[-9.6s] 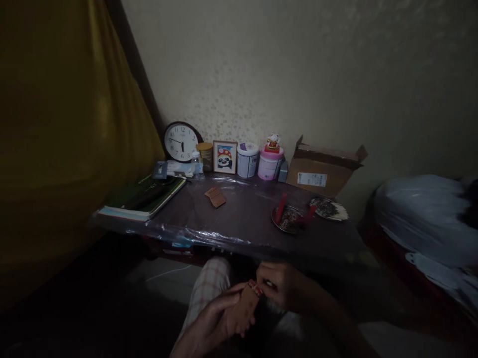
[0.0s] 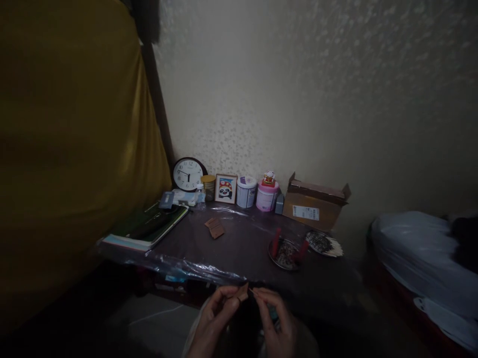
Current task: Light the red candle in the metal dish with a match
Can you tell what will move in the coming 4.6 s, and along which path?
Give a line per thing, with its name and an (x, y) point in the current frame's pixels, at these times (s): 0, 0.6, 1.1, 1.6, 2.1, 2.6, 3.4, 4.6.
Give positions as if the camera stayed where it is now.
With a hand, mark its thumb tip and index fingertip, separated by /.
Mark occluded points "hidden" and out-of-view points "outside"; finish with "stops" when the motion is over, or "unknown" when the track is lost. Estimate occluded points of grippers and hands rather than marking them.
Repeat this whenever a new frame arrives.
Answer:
small brown matchbox: (241, 293) (247, 286) stops
wooden matchstick: (251, 290) (258, 281) (272, 269) (257, 280) (271, 271) (259, 279) (274, 271) (261, 281)
left hand: (234, 299)/(236, 292) (239, 292)/(240, 285) stops
right hand: (262, 300)/(255, 298) (269, 291)/(262, 292) (275, 274)/(270, 274) (268, 293)/(260, 290) (276, 275)/(272, 275) (269, 286)/(266, 288) (280, 276)/(275, 278) (269, 290)/(264, 290)

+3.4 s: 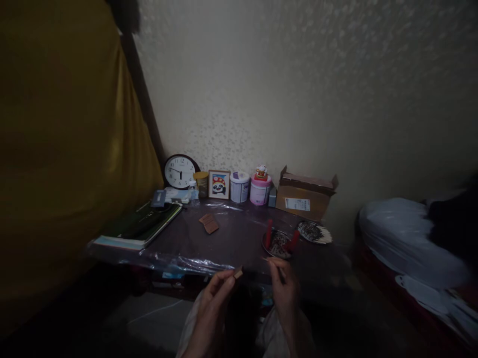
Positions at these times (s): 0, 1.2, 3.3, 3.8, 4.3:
small brown matchbox: (238, 273) (240, 273) (229, 276) stops
wooden matchstick: (267, 260) (253, 269) hidden (280, 251) (281, 247)
left hand: (232, 276)/(233, 273) (234, 279)/(236, 273) (225, 280)/(223, 275) (225, 280)/(227, 275) (227, 283)/(227, 278)
right hand: (272, 263)/(268, 265) (262, 277)/(257, 276) unknown

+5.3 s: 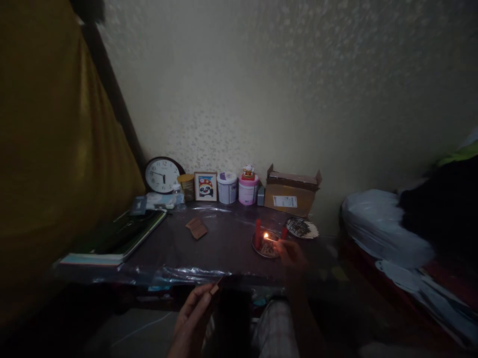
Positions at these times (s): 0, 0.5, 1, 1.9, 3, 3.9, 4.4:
wooden matchstick: (272, 240) (271, 237) (269, 236) (271, 233) (272, 224) (265, 219) (264, 220)
right hand: (278, 242)/(279, 243) (277, 241)/(279, 242) (274, 241)/(276, 241) (277, 236)/(277, 239) (280, 224)/(279, 222) (270, 221)/(270, 222) (269, 219)/(269, 222)

